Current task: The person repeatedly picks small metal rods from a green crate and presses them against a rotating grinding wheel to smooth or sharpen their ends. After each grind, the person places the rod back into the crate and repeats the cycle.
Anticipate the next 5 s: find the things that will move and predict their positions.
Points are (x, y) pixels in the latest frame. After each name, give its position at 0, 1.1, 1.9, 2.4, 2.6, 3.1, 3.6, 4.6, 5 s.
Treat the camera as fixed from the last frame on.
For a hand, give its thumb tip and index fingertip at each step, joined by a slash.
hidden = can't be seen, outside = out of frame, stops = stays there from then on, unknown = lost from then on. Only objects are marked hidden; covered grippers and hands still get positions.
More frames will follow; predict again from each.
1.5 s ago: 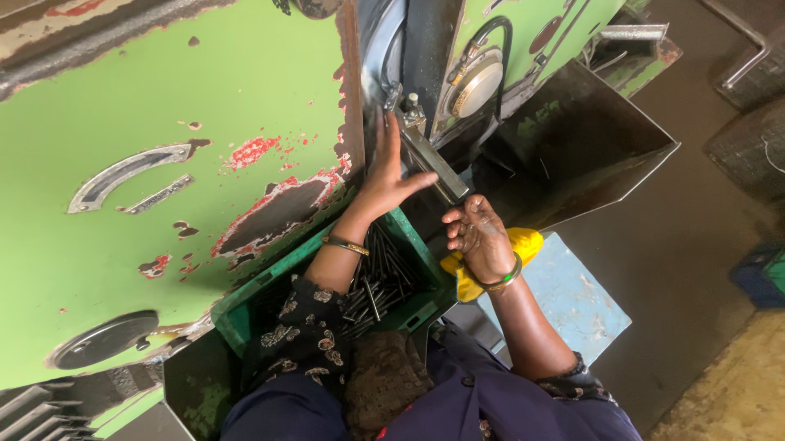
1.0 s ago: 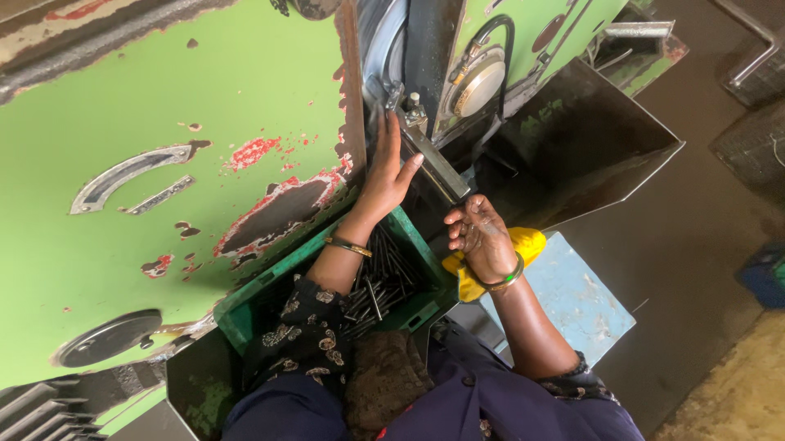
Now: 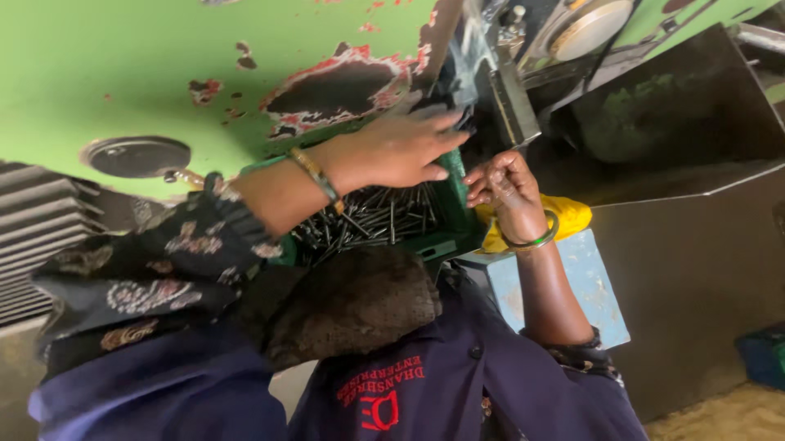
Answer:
left hand: (440, 179)/(463, 133) (484, 154)/(479, 157) (477, 173)/(470, 174) (478, 169)/(471, 173) (479, 164)/(469, 169) (478, 160)/(468, 163) (474, 155)/(470, 159) (470, 164)/(471, 169) (474, 172)/(476, 174)
right hand: (494, 172)/(492, 171) (339, 205)/(318, 184) (396, 219)/(380, 195) (378, 218)/(362, 197) (373, 222)/(357, 202) (362, 224)/(346, 206) (357, 213)/(342, 195) (412, 233)/(400, 217) (415, 174)/(409, 150)

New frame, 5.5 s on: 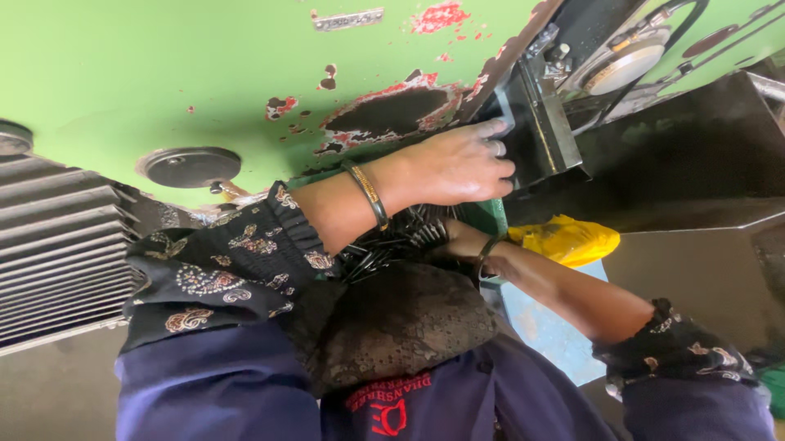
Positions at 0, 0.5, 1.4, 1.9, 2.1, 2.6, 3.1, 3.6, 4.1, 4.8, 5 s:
bunch of small metal rods: (427, 228) (496, 214) (523, 189) (516, 189) (523, 191) (530, 196) (521, 199) (531, 199) stops
left hand: (484, 184)/(484, 187) (459, 164)/(485, 156) (499, 129)/(479, 60) (485, 125)/(475, 60) (490, 131)/(477, 62) (493, 119)/(486, 63) (503, 164)/(485, 61) (500, 121)/(489, 64) (503, 134)/(491, 65) (508, 167)/(491, 64) (507, 153)/(491, 65)
right hand: (428, 259)/(413, 232) (490, 218)/(480, 201) (532, 182)/(523, 185) (516, 178)/(512, 179) (527, 181)/(523, 177) (540, 189)/(530, 187) (527, 188)/(519, 185) (535, 189)/(531, 185) (540, 190)/(537, 188) (533, 187)/(522, 180) (533, 187)/(526, 183)

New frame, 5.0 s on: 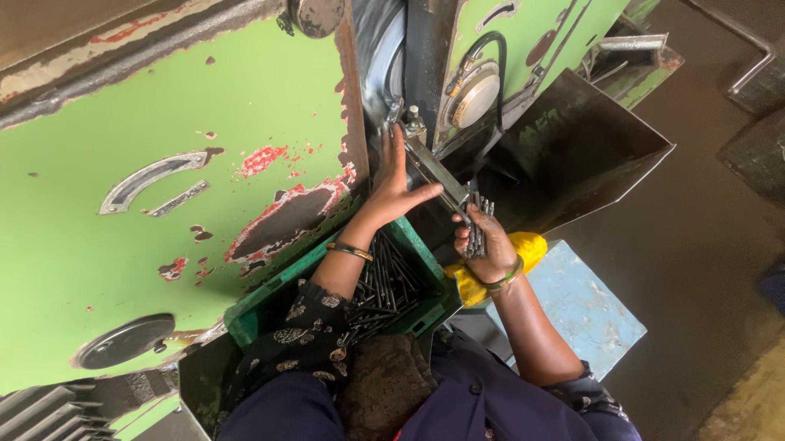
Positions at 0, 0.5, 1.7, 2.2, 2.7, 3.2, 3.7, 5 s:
left hand: (439, 190)/(392, 124) (443, 198)/(391, 124) (446, 203)/(392, 123) (420, 161)/(395, 124) (441, 191)/(395, 124) (425, 167)/(396, 124) (442, 194)/(395, 124) (428, 172)/(395, 125)

